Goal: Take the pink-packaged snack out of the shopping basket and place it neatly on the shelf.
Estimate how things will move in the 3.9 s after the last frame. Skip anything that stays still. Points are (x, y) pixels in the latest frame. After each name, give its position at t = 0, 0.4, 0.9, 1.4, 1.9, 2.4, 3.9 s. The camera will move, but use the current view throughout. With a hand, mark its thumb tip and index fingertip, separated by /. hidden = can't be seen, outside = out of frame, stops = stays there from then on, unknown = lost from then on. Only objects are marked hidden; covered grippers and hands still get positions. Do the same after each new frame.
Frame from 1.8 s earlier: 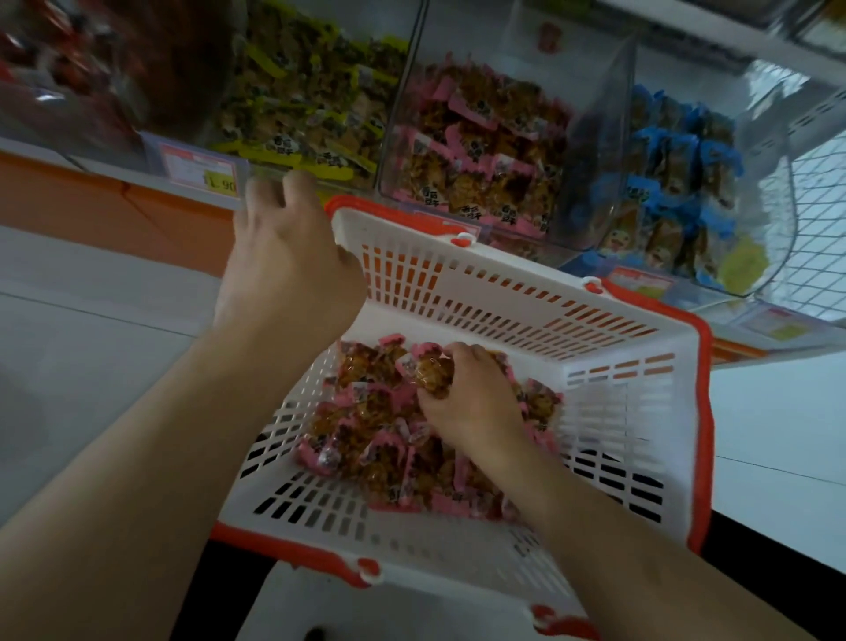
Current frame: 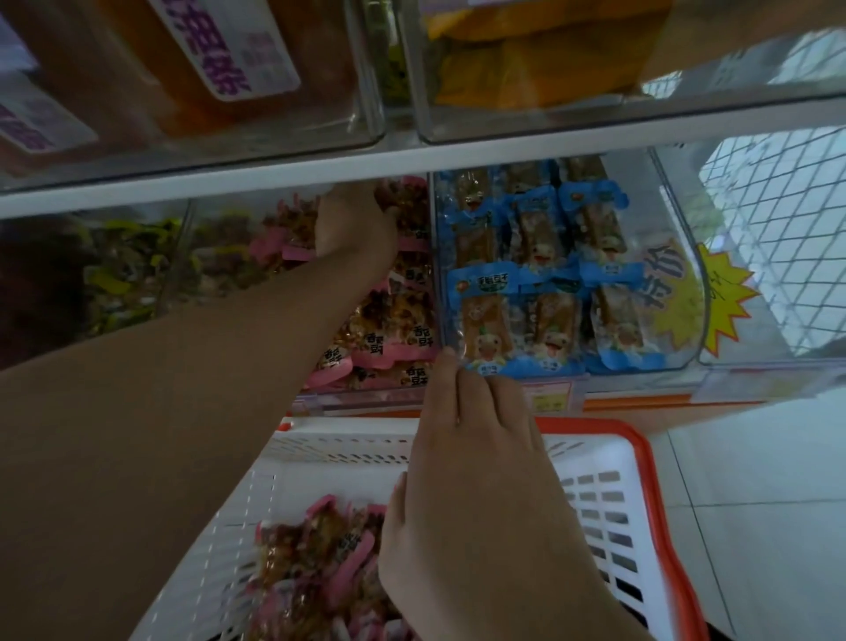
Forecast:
pink snack packet: hidden hidden hidden hidden (326, 576) (262, 446) (260, 280)
left hand: (392, 201)/(384, 196) (369, 239)/(384, 218) (143, 590)/(127, 494) (160, 568)/(156, 511) (164, 506)/(177, 468) (233, 465)/(222, 438) (168, 442)/(165, 372)
right hand: (399, 507)/(456, 398) (385, 448)/(443, 320) (415, 487)/(430, 379) outside/(360, 611) (330, 560)/(330, 555) (260, 467)/(280, 437) (247, 295)/(256, 243)

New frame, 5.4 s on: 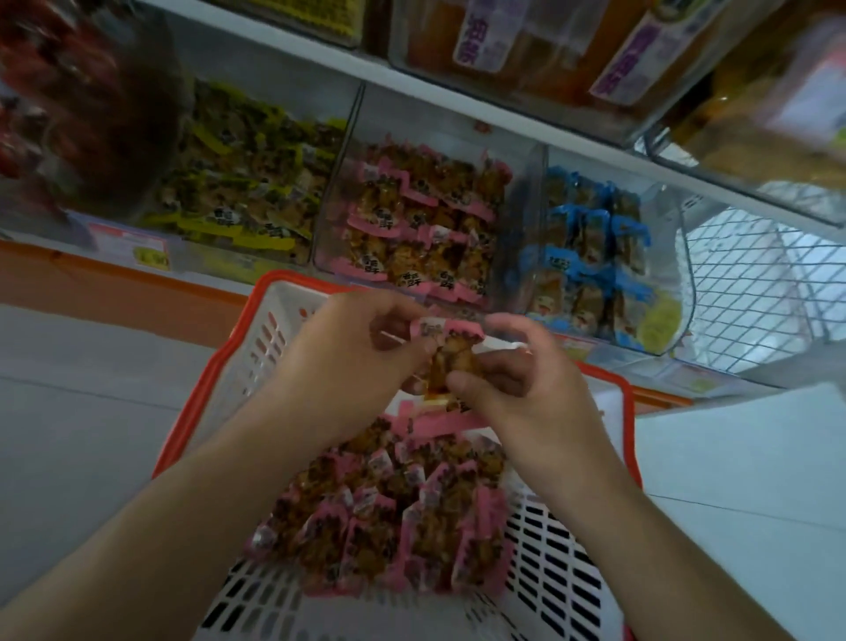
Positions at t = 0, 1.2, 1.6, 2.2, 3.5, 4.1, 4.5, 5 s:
pink snack packet: (447, 370) (412, 203) stops
pink snack packet: (429, 423) (429, 423) (429, 423) (439, 440) (449, 323) (459, 212) (455, 213) (453, 219)
left hand: (437, 331)/(439, 326) (383, 329)/(387, 243) (346, 310)/(360, 267) (257, 368)/(267, 268) (431, 346)/(446, 286) (447, 211)/(469, 177) (439, 220)/(454, 184) (351, 337)/(377, 293)
right hand: (446, 373)/(477, 321) (413, 215)/(430, 176) (460, 343)/(455, 341) (439, 460)/(428, 426) (457, 329)/(462, 309) (516, 309)/(533, 265) (513, 312)/(528, 265) (508, 374)/(502, 351)

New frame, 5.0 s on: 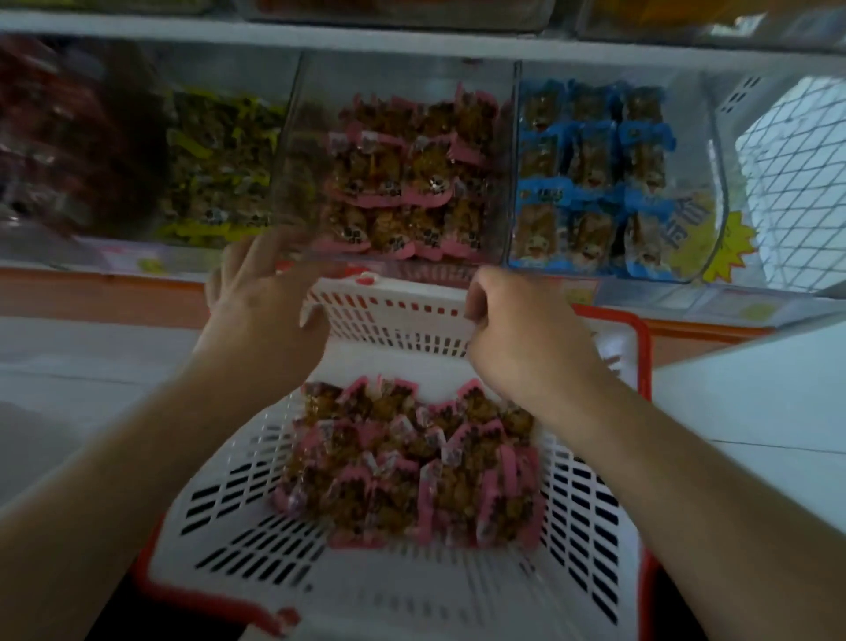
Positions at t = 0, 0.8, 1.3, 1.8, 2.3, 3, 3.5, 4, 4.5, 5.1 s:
pink snack packet: hidden (466, 430) (419, 345) (400, 297) (391, 296) (467, 164) (470, 174) (467, 167) stops
pink snack packet: hidden hidden hidden hidden hidden hidden hidden hidden (473, 421) (399, 347)
left hand: (316, 313)/(335, 265) (328, 352)/(331, 317) (384, 333)/(389, 331) (371, 290)/(394, 297) (360, 290)/(355, 266) (474, 168)/(479, 139) (472, 175)/(473, 144) (359, 258)/(378, 215) (277, 368)/(261, 322) (375, 321)/(368, 322)
right hand: (482, 328)/(473, 305) (475, 416)/(468, 418) (422, 285)/(404, 292) (388, 319)/(370, 312) (480, 276)/(487, 239) (482, 271)/(490, 234) (483, 273)/(493, 236) (509, 284)/(487, 267) (475, 442)/(481, 405) (396, 316)/(402, 312)

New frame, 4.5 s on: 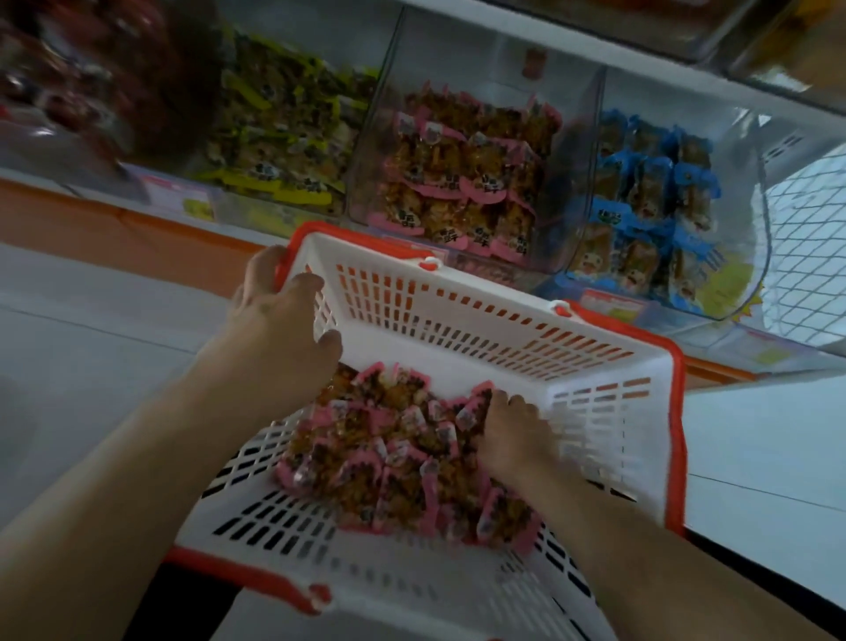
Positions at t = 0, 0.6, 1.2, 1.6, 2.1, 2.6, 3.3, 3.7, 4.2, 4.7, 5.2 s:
pink snack packet: (486, 420) (474, 335) (474, 279) (457, 199) (398, 191) stops
pink snack packet: hidden hidden hidden hidden hidden hidden (338, 374) (399, 329) (461, 281) (458, 280) (454, 241)
left hand: (330, 337)/(314, 287) (459, 305)/(447, 305) (460, 277)/(449, 248) (399, 269)/(378, 191) (374, 276)/(377, 196) (329, 235)/(346, 199) (265, 301)/(270, 302) (372, 258)/(377, 283) (434, 276)/(443, 256) (448, 278)/(458, 249) (430, 248)/(438, 265)
right hand: (488, 441)/(495, 406) (478, 304)/(467, 301) (484, 272)/(491, 270) (460, 190)/(480, 186) (393, 172)/(419, 185) (444, 177)/(434, 206) (326, 390)/(330, 368) (395, 358)/(413, 322) (501, 299)/(484, 253) (474, 292)/(481, 260) (468, 269)/(465, 254)

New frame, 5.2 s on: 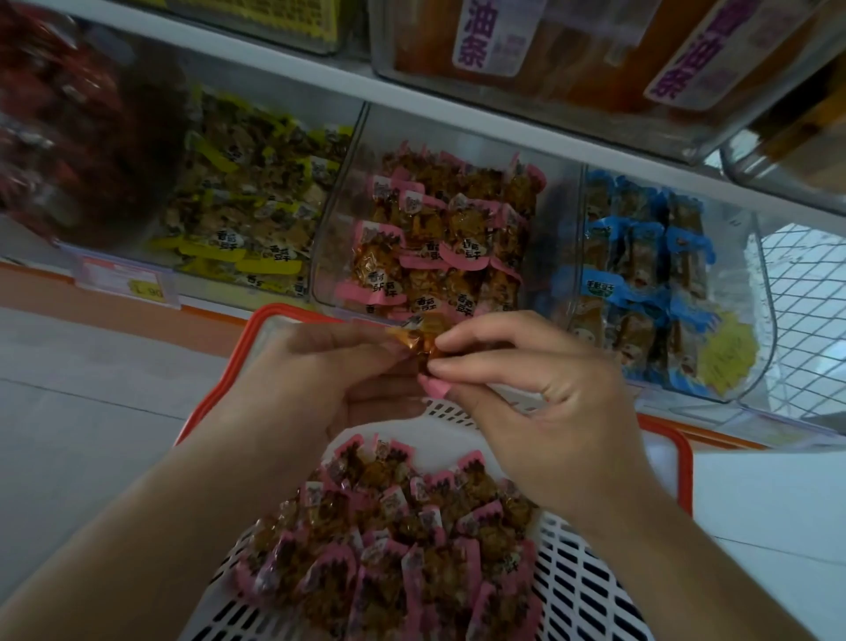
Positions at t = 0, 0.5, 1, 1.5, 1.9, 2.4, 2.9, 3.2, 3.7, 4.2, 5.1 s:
pink snack packet: (426, 345) (435, 333) (439, 357) (448, 289) (417, 269) (416, 280) stops
pink snack packet: hidden hidden hidden hidden hidden hidden hidden (382, 455) (374, 468) (433, 399) (464, 275)
left hand: (400, 349)/(410, 364) (418, 366)/(411, 311) (428, 386)/(424, 364) (358, 334)/(359, 297) (347, 334)/(336, 287) (347, 336)/(339, 295) (233, 379)/(250, 311) (231, 392)/(249, 321) (318, 383)/(330, 379) (414, 422)/(423, 376) (464, 284)/(470, 231)
right hand: (442, 380)/(438, 363) (476, 344)/(476, 332) (482, 347)/(491, 309) (458, 284)/(487, 258) (412, 266)/(428, 250) (431, 272)/(439, 259) (403, 462)/(386, 442) (387, 479)/(383, 439) (380, 464)/(385, 436) (455, 384)/(459, 359) (560, 348)/(583, 300)

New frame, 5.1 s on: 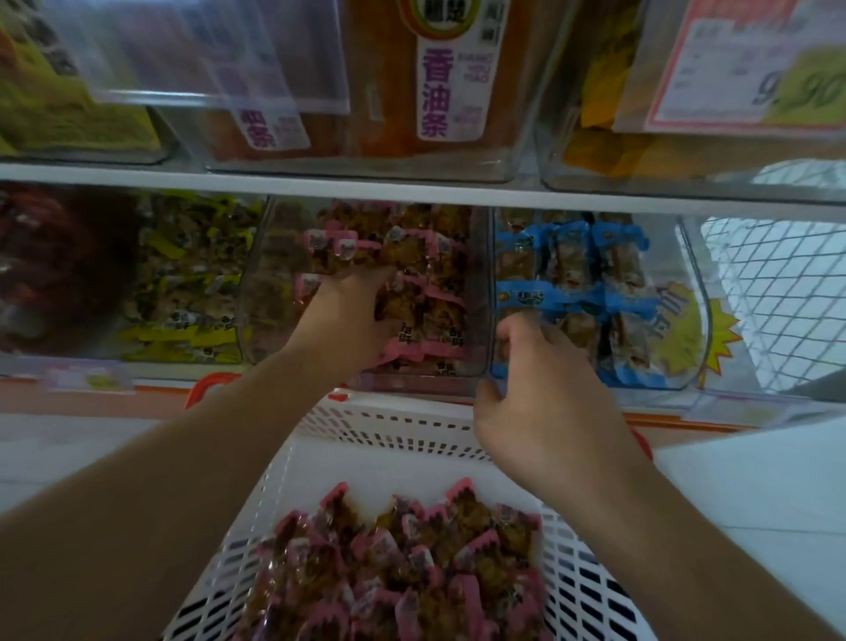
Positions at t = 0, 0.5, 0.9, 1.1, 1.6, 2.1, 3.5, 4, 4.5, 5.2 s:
pink snack packet: hidden hidden hidden (425, 524) (417, 523) (388, 466) (441, 312) (454, 312) (454, 322) (435, 323)
pink snack packet: hidden hidden hidden hidden hidden hidden (475, 512) (475, 512) (475, 512) (457, 516)
left hand: (397, 320)/(396, 267) (392, 325)/(380, 267) (217, 492)/(195, 402) (223, 497)/(196, 437) (220, 415)/(241, 406) (388, 536)/(381, 446) (454, 341)/(447, 255) (465, 338)/(454, 271) (449, 322)/(452, 269) (209, 484)/(191, 440)
right hand: (480, 368)/(498, 315) (481, 374)/(495, 326) (424, 523)/(405, 502) (432, 554)/(396, 503) (415, 521)/(408, 500) (402, 454)/(395, 430) (497, 357)/(496, 348) (494, 367)/(492, 357) (488, 384)/(485, 373) (462, 543)/(458, 476)

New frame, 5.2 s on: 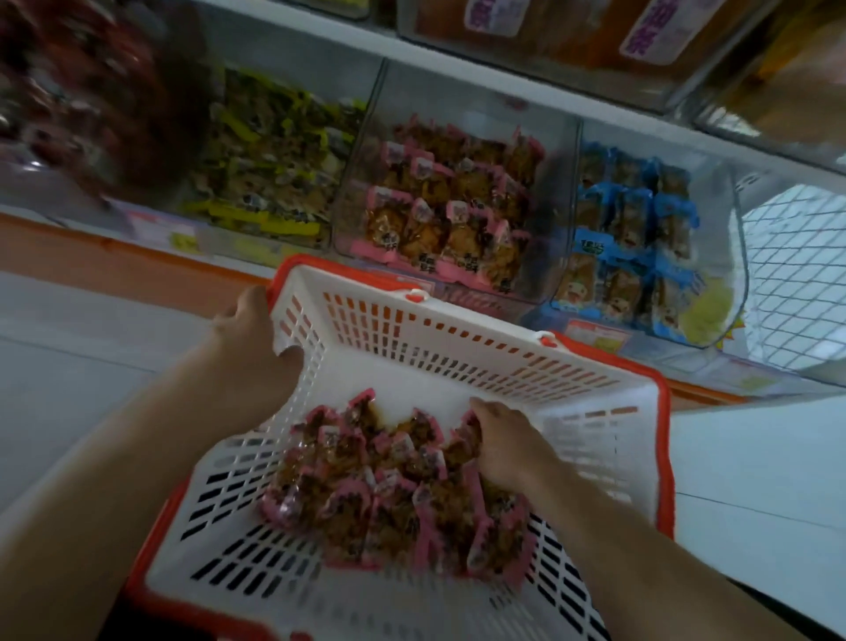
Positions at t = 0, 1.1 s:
pink snack packet: (471, 432) (450, 306)
left hand: (294, 349)/(274, 310) (436, 283)/(442, 285)
right hand: (475, 452)/(476, 400) (456, 323)/(463, 290)

